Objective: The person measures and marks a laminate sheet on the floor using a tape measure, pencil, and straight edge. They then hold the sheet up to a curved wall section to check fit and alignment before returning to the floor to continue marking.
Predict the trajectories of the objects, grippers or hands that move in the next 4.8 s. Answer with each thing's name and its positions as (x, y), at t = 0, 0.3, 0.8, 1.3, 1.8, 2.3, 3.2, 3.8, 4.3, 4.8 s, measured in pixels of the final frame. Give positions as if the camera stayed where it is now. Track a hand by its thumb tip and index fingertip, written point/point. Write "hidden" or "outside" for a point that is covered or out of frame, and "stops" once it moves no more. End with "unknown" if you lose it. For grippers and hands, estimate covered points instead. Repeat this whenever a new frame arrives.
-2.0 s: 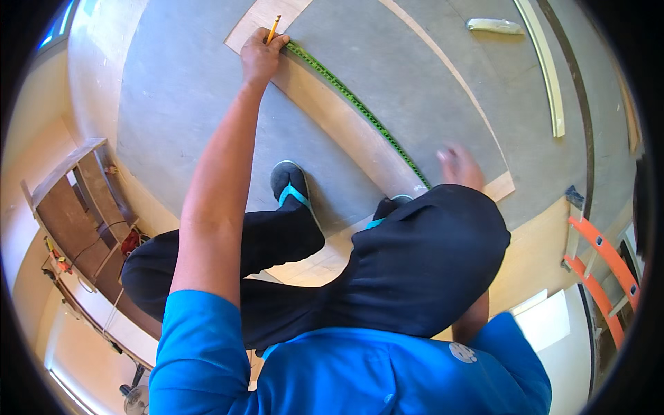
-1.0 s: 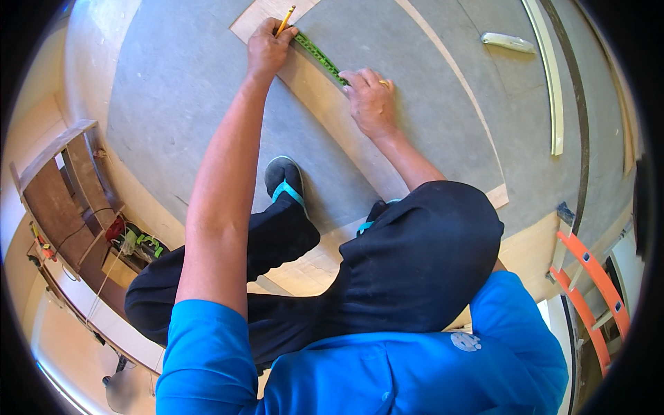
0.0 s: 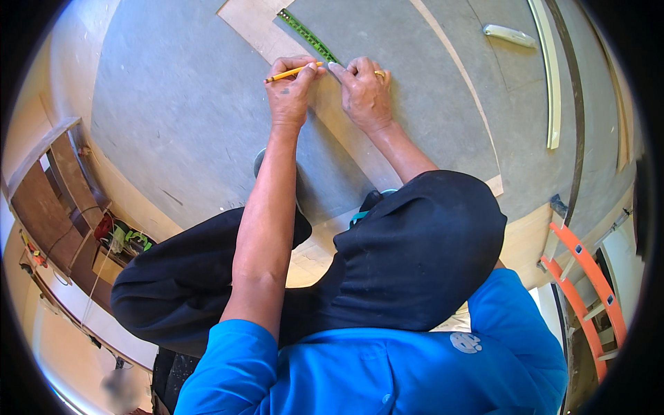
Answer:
yellow pencil: (292, 72) (299, 76) (299, 75) (300, 74) (301, 75) (299, 74) (293, 73) (257, 66) (264, 61) (197, 52)
green tape measure: (312, 40) (314, 42) (313, 41) (313, 41) (313, 41) (313, 41) (311, 41) (502, 133) (507, 111) (507, 111)
long white straight edge: (551, 68) (551, 68) (551, 68) (551, 68) (551, 68) (551, 68) (551, 68) (551, 68) (533, 8) (558, 26)
left hand: (313, 63)/(309, 61) (316, 68)/(314, 66) (315, 67)/(314, 66) (315, 67)/(315, 66) (316, 68)/(314, 67) (315, 67)/(313, 66) (310, 65)/(307, 64) (282, 59)/(285, 64) (280, 53)/(285, 60) (221, 30)/(217, 34)
right hand: (345, 81)/(332, 69) (344, 80)/(331, 69) (342, 79)/(332, 70) (344, 80)/(333, 69) (344, 79)/(332, 69) (343, 79)/(332, 69) (345, 79)/(332, 67) (518, 78)/(524, 72) (533, 64)/(549, 62) (587, 119)/(596, 100)

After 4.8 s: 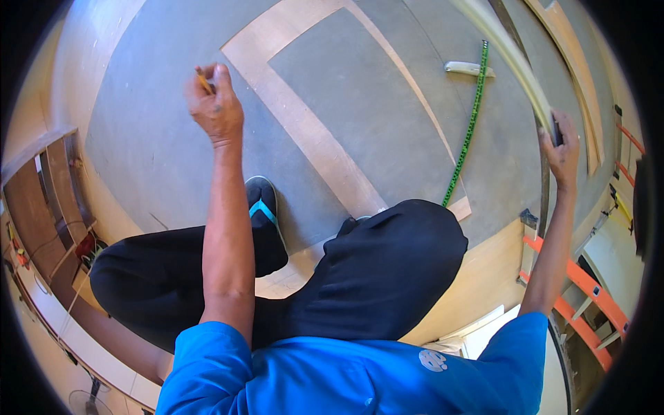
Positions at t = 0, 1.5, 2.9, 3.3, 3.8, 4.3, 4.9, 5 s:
yellow pencil: (204, 82) (298, 134) stops
long white straight edge: (508, 50) (344, 100) (331, 90) (339, 83) (349, 81) (345, 79) (338, 84) (336, 85)
left hand: (227, 66)/(223, 69) (306, 146)/(295, 131) (303, 139)/(291, 122) stops
right hand: (542, 129)/(551, 109) (431, 63)/(420, 44) (427, 49)/(414, 31) (426, 51)/(413, 33) (430, 58)/(419, 41) (427, 53)/(415, 37) stops

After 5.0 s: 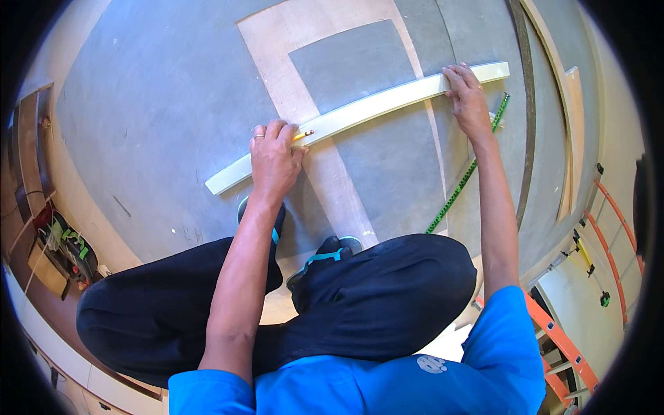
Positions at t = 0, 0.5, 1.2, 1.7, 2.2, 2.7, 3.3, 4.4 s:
yellow pencil: (301, 136) (302, 134) (298, 134) (299, 135) (302, 135) (302, 136) (302, 136) (281, 96)
left hand: (302, 149)/(295, 127) (302, 147)/(297, 126) (301, 148)/(296, 127) (302, 149)/(295, 127) (301, 149)/(297, 127) (302, 150)/(296, 126) (303, 149)/(298, 127) (306, 78)/(297, 90)
right hand: (452, 90)/(445, 68) (453, 90)/(447, 68) (451, 91)/(445, 69) (451, 92)/(445, 71) (452, 93)/(444, 70) (450, 92)/(442, 70) (451, 93)/(444, 69) (353, 116)/(418, 96)

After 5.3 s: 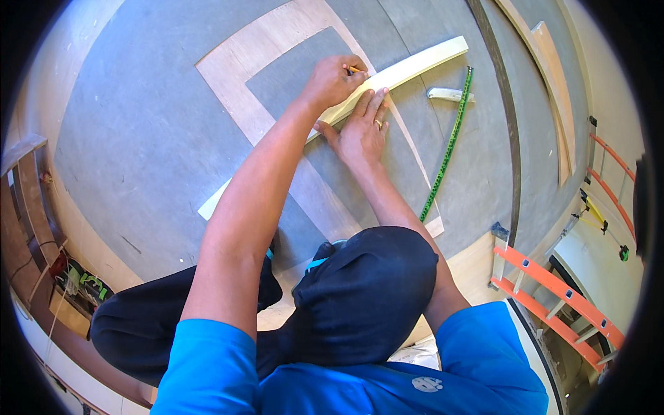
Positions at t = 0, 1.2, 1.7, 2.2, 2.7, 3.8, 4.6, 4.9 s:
yellow pencil: (355, 70) (259, 1) (233, 44) (210, 99) (246, 101) (242, 77) (249, 74) (254, 86)
green tape measure: (452, 143) (452, 143) (472, 206) (478, 198) (480, 200) (482, 212) (482, 212) (422, 249)
long white straight edge: (348, 104) (303, 2) outside stops
grey laminate sheet: (330, 161) (330, 161) (330, 161) (330, 161) (330, 161) (354, 147) stops
left hand: (365, 75)/(365, 71) (250, 14)/outside outside (220, 84)/(225, 107) (240, 91)/(250, 102) (250, 82)/(240, 73) (247, 87)/(246, 84) (254, 103)/(252, 93)
right hand: (318, 126)/(376, 93) (427, 181)/(452, 176) (465, 202)/(469, 199) (423, 226)/(440, 230) (415, 249)/(426, 248) (417, 215)/(434, 218) (367, 281)/(380, 285) (381, 252)/(393, 265)

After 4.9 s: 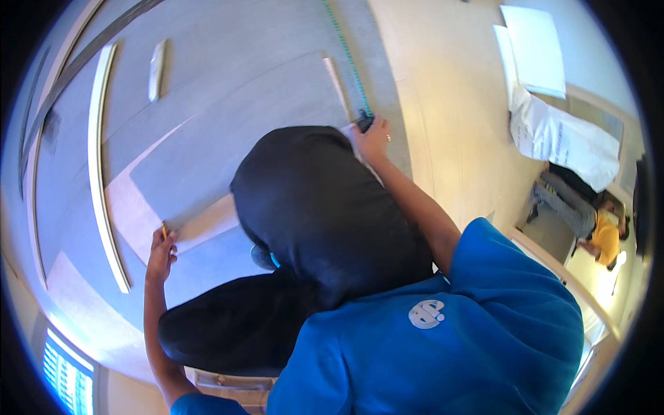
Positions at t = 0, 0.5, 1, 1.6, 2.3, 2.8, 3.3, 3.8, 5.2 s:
yellow pencil: (165, 230) (170, 223) (166, 221) (156, 229) (88, 243) (46, 228) (47, 231) (46, 236) (112, 232)
green tape measure: (357, 83) (348, 55) hidden hidden hidden hidden hidden hidden hidden
grey laminate sheet: (228, 140) (223, 152) (221, 148) (224, 149) (155, 139) (105, 117) (109, 119) (106, 116) (192, 146)
left hand: (175, 233)/(172, 229) (183, 221)/(175, 222) (181, 220)/(177, 222) (170, 227)/(165, 218) (88, 232)/(92, 221) (50, 211)/(57, 211) (50, 209)/(58, 217) (51, 217)/(58, 226) (127, 229)/(122, 230)
right hand: (353, 126)/(378, 114) (364, 104)/(369, 99) (359, 89)/(360, 85) (361, 82)/(358, 79) (341, 10)/(320, 6) outside outside outside (328, 90)/(321, 77)

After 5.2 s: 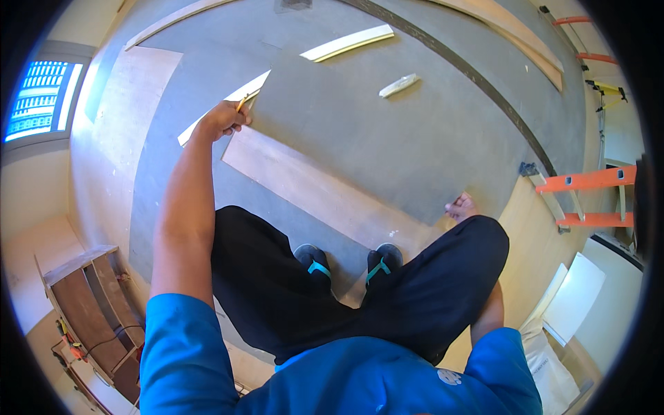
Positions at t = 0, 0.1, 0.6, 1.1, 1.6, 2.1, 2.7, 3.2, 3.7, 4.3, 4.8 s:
yellow pencil: (242, 104) (247, 119) (258, 128) (261, 129) (262, 129) (264, 129) (264, 128) (262, 133) (233, 86) (231, 103) (254, 149)
long white straight edge: (306, 56) (306, 56) (306, 56) (306, 56) (306, 56) (306, 56) (306, 56) (306, 56) (281, 67) (286, 76) (303, 121)
grey laminate sheet: (368, 145) (354, 153) (357, 164) (357, 162) (356, 160) (360, 158) (361, 157) (358, 158) (354, 161) (351, 156) (351, 156)
left hand: (252, 118)/(249, 114) (246, 137)/(244, 132) (259, 141)/(253, 142) (262, 142)/(257, 144) (266, 142)/(260, 144) (268, 141)/(262, 142) (269, 143)/(262, 143) (268, 146)/(259, 145) (238, 97)/(229, 83) (250, 117)/(237, 113) (270, 165)/(265, 152)
right hand: (446, 208)/(449, 197) (431, 217)/(435, 208) (429, 221)/(434, 217) (428, 213)/(437, 220) (434, 210)/(443, 215) (437, 209)/(445, 215) (438, 208)/(446, 214) (435, 207)/(443, 211) (441, 206)/(449, 212) (406, 141)/(408, 137) (340, 103)/(318, 95)

